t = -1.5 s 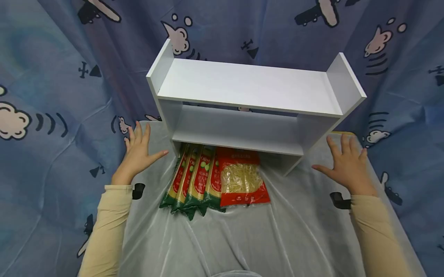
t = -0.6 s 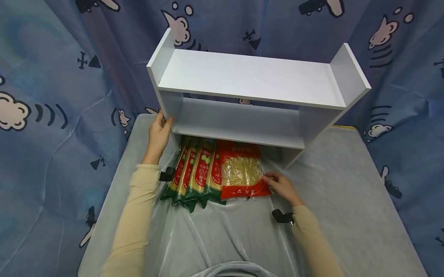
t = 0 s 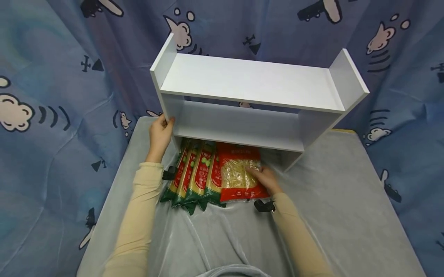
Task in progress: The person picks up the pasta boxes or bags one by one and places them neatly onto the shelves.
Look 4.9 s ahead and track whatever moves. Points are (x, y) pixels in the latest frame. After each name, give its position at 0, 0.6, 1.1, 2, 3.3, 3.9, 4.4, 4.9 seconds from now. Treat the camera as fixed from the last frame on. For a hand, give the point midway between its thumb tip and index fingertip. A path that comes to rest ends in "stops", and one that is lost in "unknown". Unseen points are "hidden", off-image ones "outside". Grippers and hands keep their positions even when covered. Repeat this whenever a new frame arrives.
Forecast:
red bag of fusilli pasta: (241, 173) (239, 172) (239, 177) (227, 194) (223, 176) (226, 151) (227, 109) (220, 88)
right hand: (259, 168) (255, 166) (253, 168) (239, 179) (240, 162) (244, 126) (246, 80) (238, 60)

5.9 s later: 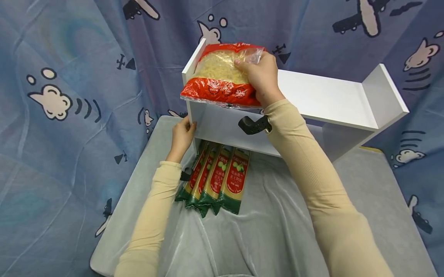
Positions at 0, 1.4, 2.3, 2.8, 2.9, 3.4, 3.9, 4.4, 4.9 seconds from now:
right hand: (247, 60) (283, 89) (276, 139) (270, 158) (268, 162) (259, 180) (252, 186) (247, 183) (245, 181)

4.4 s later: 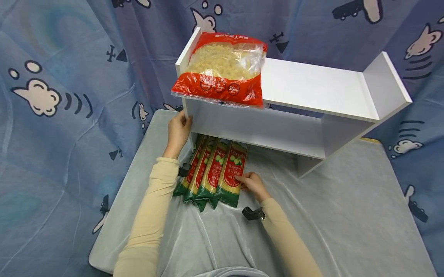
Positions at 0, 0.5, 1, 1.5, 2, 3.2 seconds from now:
green Olivoilà spaghetti pack: (233, 173) (233, 173) (233, 173) (236, 175) (232, 179) (239, 202)
right hand: (245, 177) (242, 175) (240, 171) (243, 174) (240, 178) (248, 207)

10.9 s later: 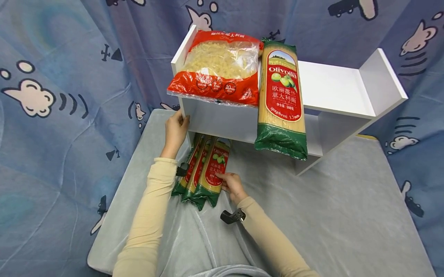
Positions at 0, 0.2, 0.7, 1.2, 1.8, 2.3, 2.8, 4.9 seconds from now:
green Olivoilà spaghetti pack: (214, 172) (214, 172) (218, 173) (224, 171) (228, 174) (235, 187) (245, 198) (332, 184)
right hand: (223, 175) (223, 173) (224, 172) (230, 168) (234, 174) (241, 189) (251, 201) (332, 202)

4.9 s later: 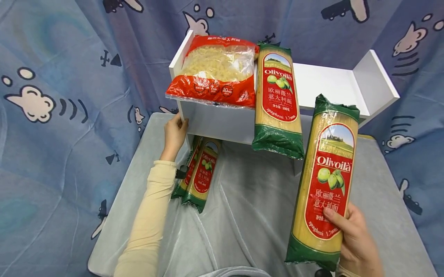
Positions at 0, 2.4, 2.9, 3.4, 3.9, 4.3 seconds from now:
green Olivoilà spaghetti pack: (327, 182) hidden (332, 111) (324, 102) stops

